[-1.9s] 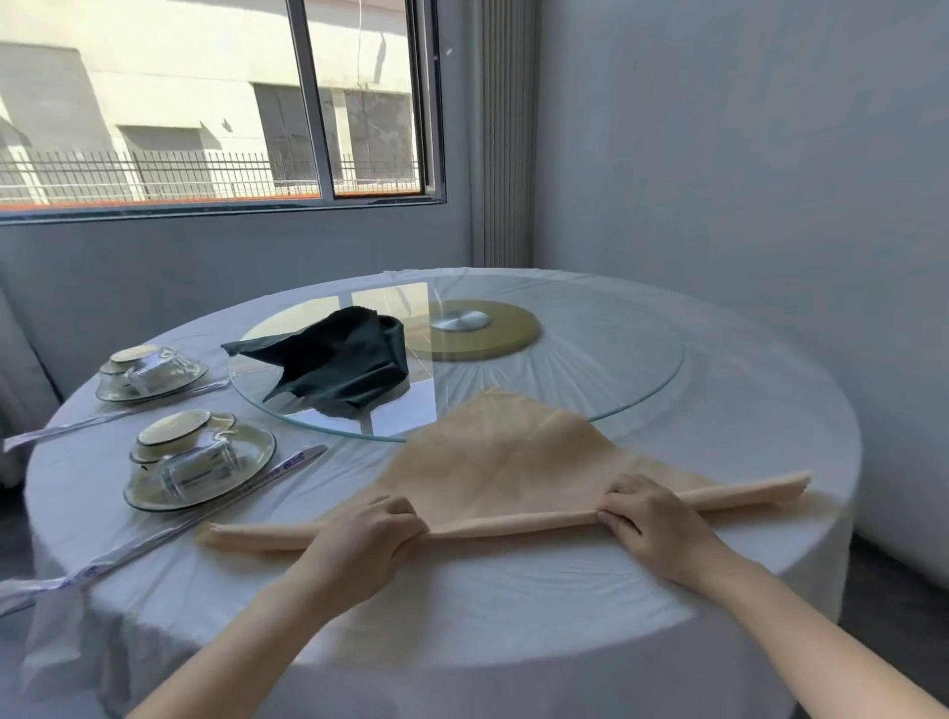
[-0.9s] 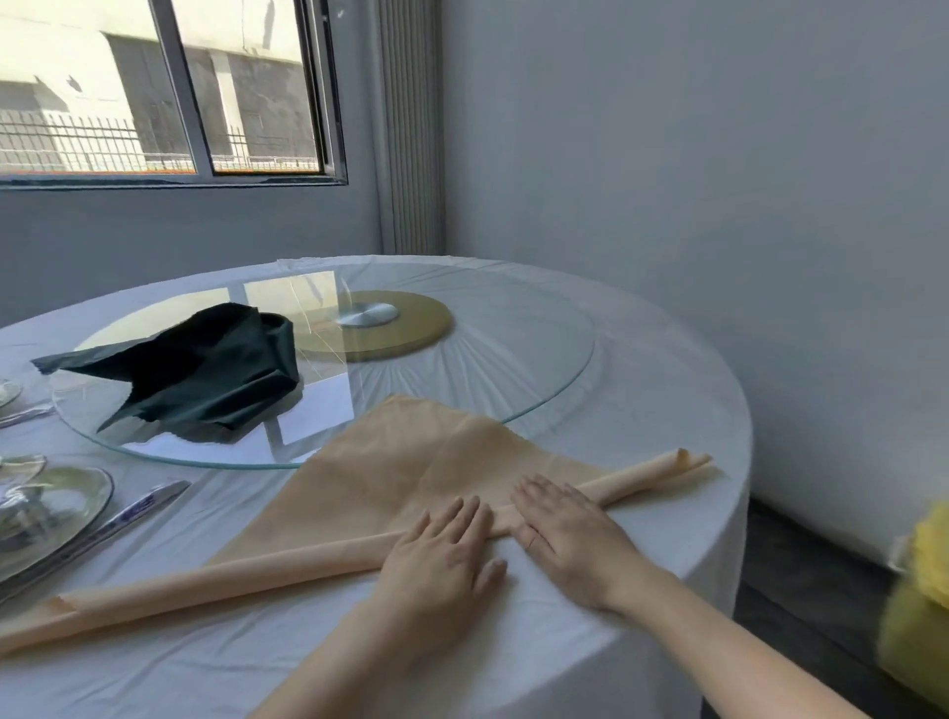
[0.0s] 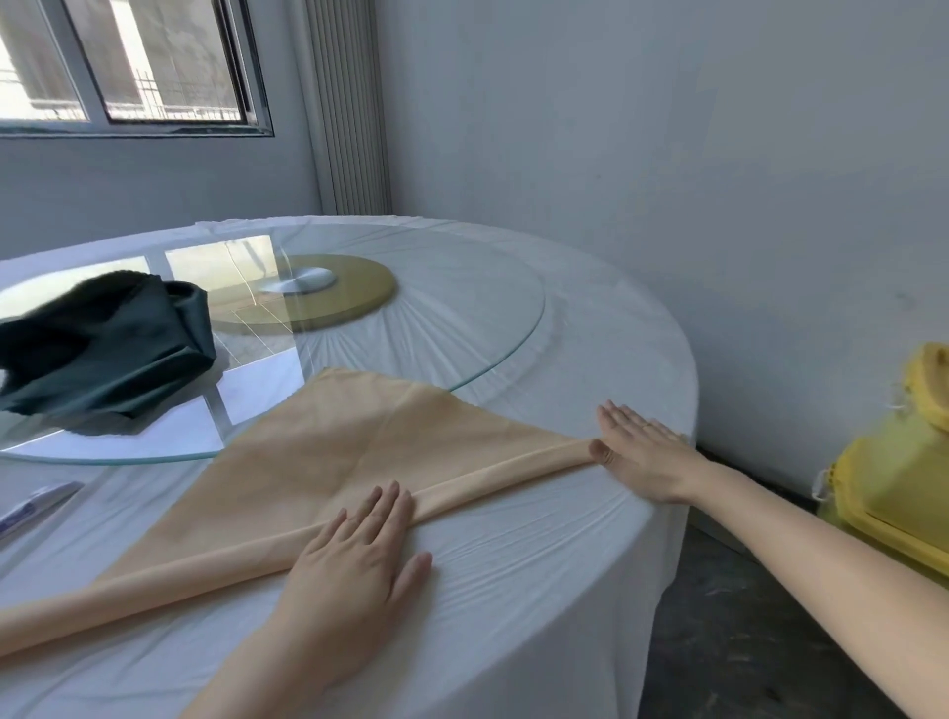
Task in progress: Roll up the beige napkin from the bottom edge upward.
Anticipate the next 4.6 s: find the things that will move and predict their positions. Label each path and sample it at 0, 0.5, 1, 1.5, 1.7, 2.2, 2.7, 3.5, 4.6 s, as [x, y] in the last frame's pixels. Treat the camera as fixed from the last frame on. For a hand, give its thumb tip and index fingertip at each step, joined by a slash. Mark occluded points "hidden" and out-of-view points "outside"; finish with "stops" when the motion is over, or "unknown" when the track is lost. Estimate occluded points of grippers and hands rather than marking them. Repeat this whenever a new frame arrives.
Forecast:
beige cloth napkin: [341, 474] [326, 487] [330, 477] [318, 488] [320, 489] [315, 490] [321, 488] [346, 482] [348, 480]
left hand: [413, 569]/[412, 469] [419, 554]/[399, 477] [395, 567]/[362, 486] [313, 583]/[277, 513] [245, 594]/[211, 528] [163, 637]/[104, 562] [51, 643]/outside [257, 551]/[274, 553] [432, 529]/[424, 513]
right hand: [592, 445]/[595, 403] [514, 477]/[512, 410] [378, 544]/[374, 465] [379, 550]/[359, 476] [378, 551]/[360, 476] [362, 579]/[357, 479] [366, 576]/[360, 476] [425, 508]/[424, 503] [436, 513]/[424, 459]

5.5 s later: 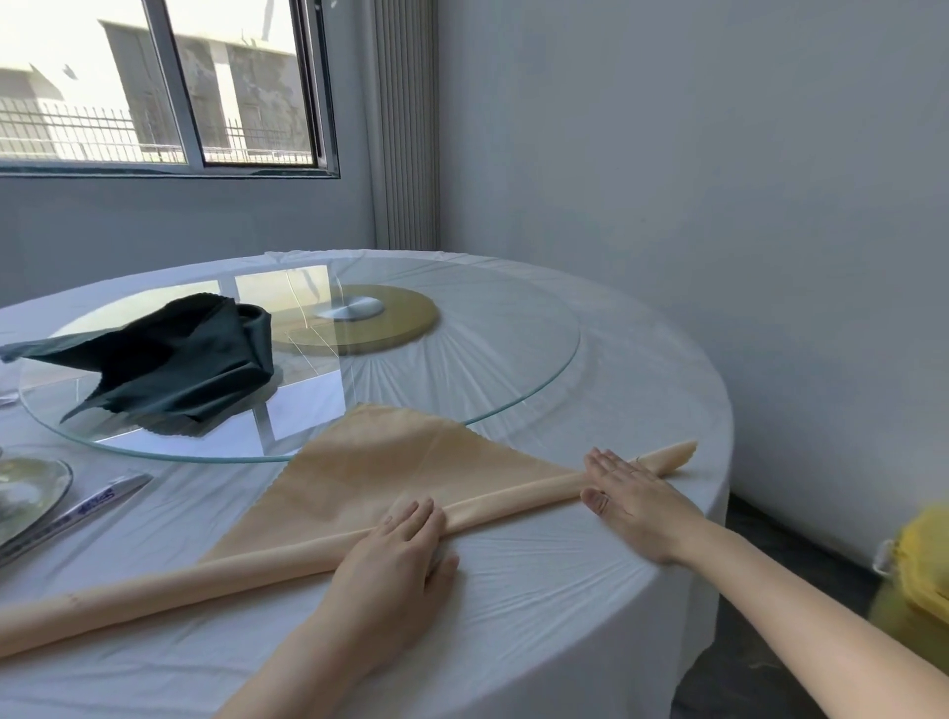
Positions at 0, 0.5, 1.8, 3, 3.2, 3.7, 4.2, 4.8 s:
beige cloth napkin: [383, 489] [375, 493] [349, 501] [353, 502] [360, 500] [368, 500] [386, 503] [377, 481]
left hand: [453, 559]/[434, 538] [443, 601]/[425, 494] [349, 613]/[325, 515] [93, 641]/[93, 572] [80, 639]/[67, 573] [289, 558]/[276, 558] [298, 535]/[290, 517] [429, 526]/[427, 507]
right hand: [587, 493]/[582, 449] [632, 473]/[643, 441] [389, 559]/[362, 495] [382, 547]/[370, 497] [400, 547]/[378, 503] [419, 541]/[409, 504] [459, 507]/[458, 505] [454, 519]/[439, 480]

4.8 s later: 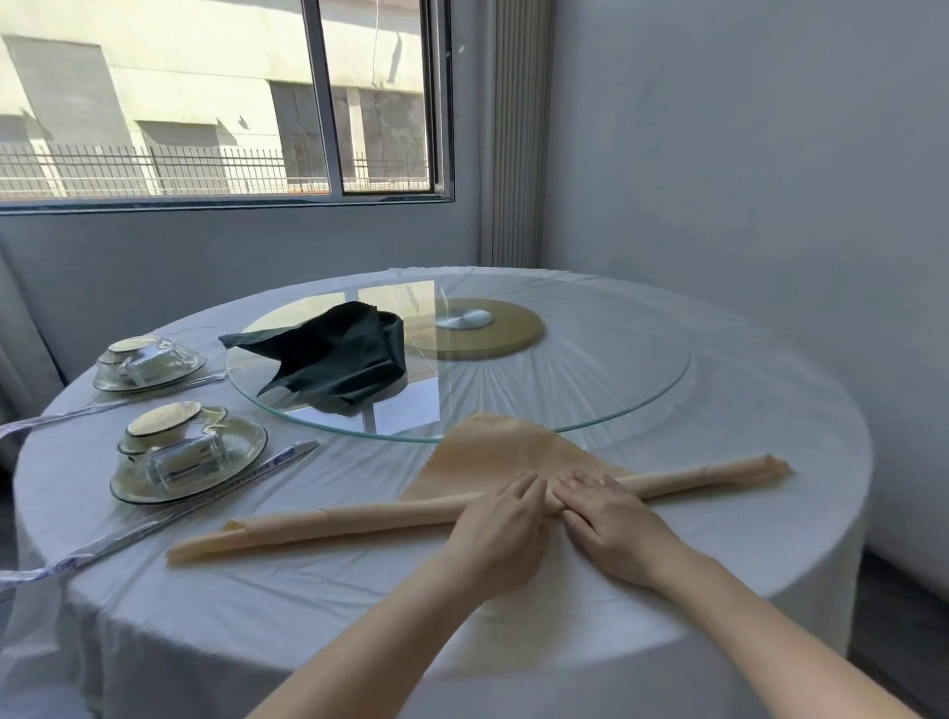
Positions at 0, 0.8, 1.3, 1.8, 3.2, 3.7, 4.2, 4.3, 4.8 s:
beige cloth napkin: [497, 467] [496, 476] [496, 476] [494, 475] [492, 481] [502, 480] [496, 478] [499, 476] [510, 497]
left hand: [544, 510]/[538, 496] [580, 543]/[562, 480] [580, 547]/[561, 482] [577, 540]/[560, 481] [384, 546]/[350, 491] [299, 546]/[264, 503] [370, 511]/[362, 478] [426, 517]/[421, 510] [466, 517]/[462, 522]
right hand: [565, 507]/[548, 475] [628, 515]/[625, 468] [693, 501]/[704, 462] [698, 473]/[716, 443] [555, 521]/[539, 471] [548, 511]/[541, 472] [529, 517]/[528, 465] [534, 510]/[531, 469] [573, 512]/[570, 511]

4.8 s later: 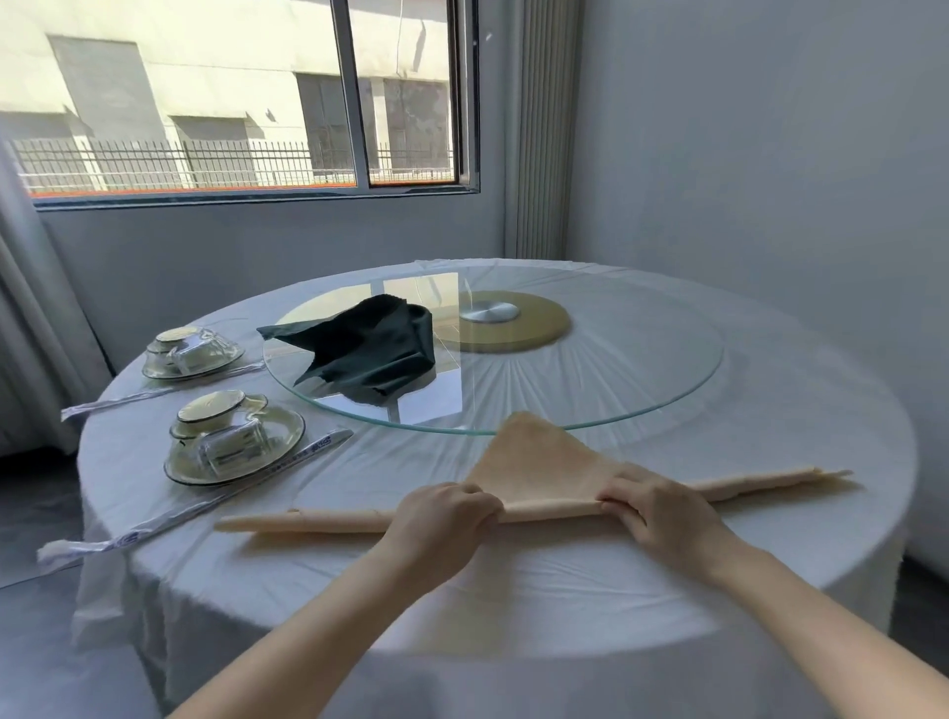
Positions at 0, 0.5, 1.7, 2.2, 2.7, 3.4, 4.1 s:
beige cloth napkin: [541, 489] [561, 479] [529, 487] [527, 478] [538, 478] [520, 482] [519, 482]
left hand: [498, 507]/[493, 512] [549, 490]/[546, 485] [624, 523]/[608, 467] [627, 525]/[604, 468] [548, 537]/[520, 472] [498, 541]/[473, 474] [369, 530]/[340, 476]
right hand: [604, 506]/[600, 505] [608, 500]/[590, 463] [767, 490]/[789, 461] [650, 489]/[647, 444] [613, 510]/[604, 468] [536, 512]/[539, 464] [531, 512]/[537, 470]

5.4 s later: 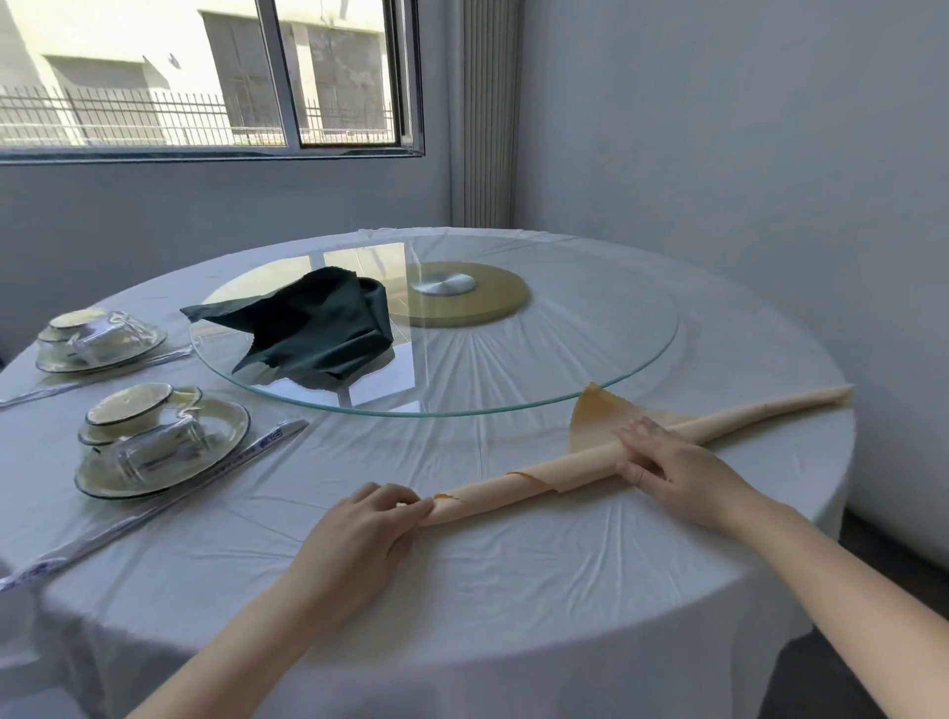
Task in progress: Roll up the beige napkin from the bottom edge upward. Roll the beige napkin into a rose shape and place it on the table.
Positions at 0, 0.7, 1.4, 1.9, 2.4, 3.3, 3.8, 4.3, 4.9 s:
beige cloth napkin: [596, 452] [581, 461] [610, 426] [595, 431] [614, 460] [624, 475] [596, 469] [560, 492] [573, 488]
left hand: [410, 531]/[434, 515] [518, 484]/[515, 452] [573, 422]/[573, 417] [567, 426]/[566, 416] [604, 465]/[587, 474] [567, 518]/[584, 513] [450, 548]/[481, 548] [342, 568]/[369, 590] [409, 573]/[388, 569]
right hand: [618, 462]/[610, 421] [586, 494]/[575, 444] [592, 476]/[571, 454] [593, 479]/[573, 464] [644, 443]/[631, 447] [661, 470]/[650, 470] [565, 528]/[568, 488] [373, 609]/[390, 602] [384, 595]/[405, 564]

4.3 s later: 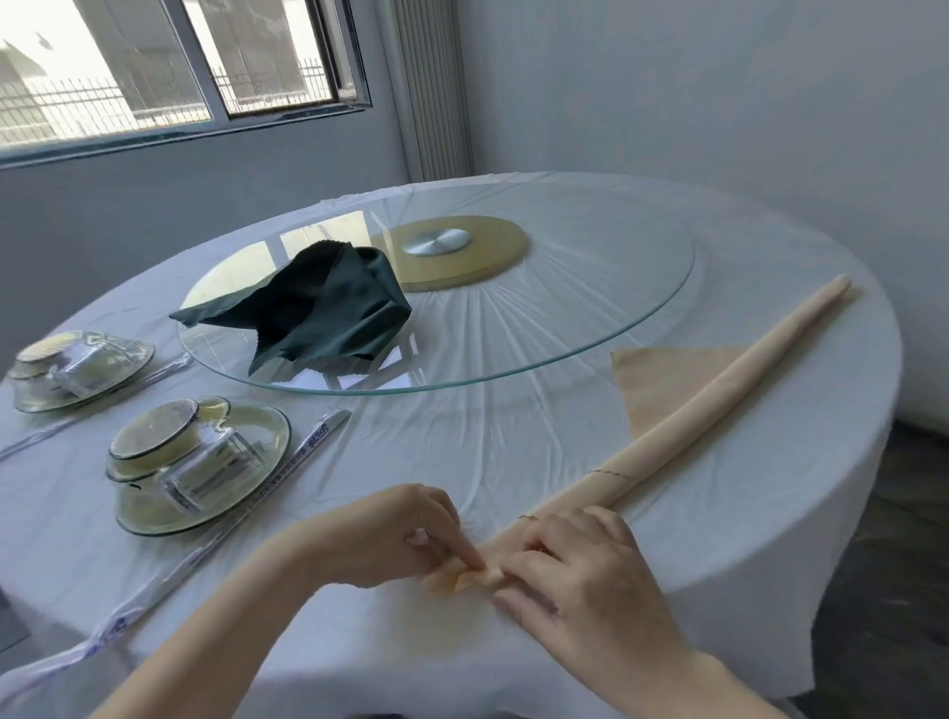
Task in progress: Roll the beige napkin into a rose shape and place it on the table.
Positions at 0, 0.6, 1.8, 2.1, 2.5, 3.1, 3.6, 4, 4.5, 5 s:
beige cloth napkin: [667, 430] [679, 422] [688, 415] [687, 417] [688, 415] [697, 409] [703, 407] stops
left hand: [449, 553]/[492, 569] [519, 543]/[491, 543] [491, 526]/[516, 534] [514, 547]/[527, 543] [537, 525]/[524, 517] [541, 517]/[559, 513] [550, 518]/[568, 516] [573, 496]/[579, 482] [585, 507]/[599, 497] [601, 507]/[603, 508]
right hand: [499, 586]/[512, 575] [511, 571]/[524, 535] [504, 550]/[523, 575] [526, 564]/[520, 565] [537, 569]/[548, 573] [545, 559]/[559, 536] [567, 526]/[581, 538] [591, 543]/[606, 535] [612, 511]/[617, 515] [627, 528]/[628, 509]

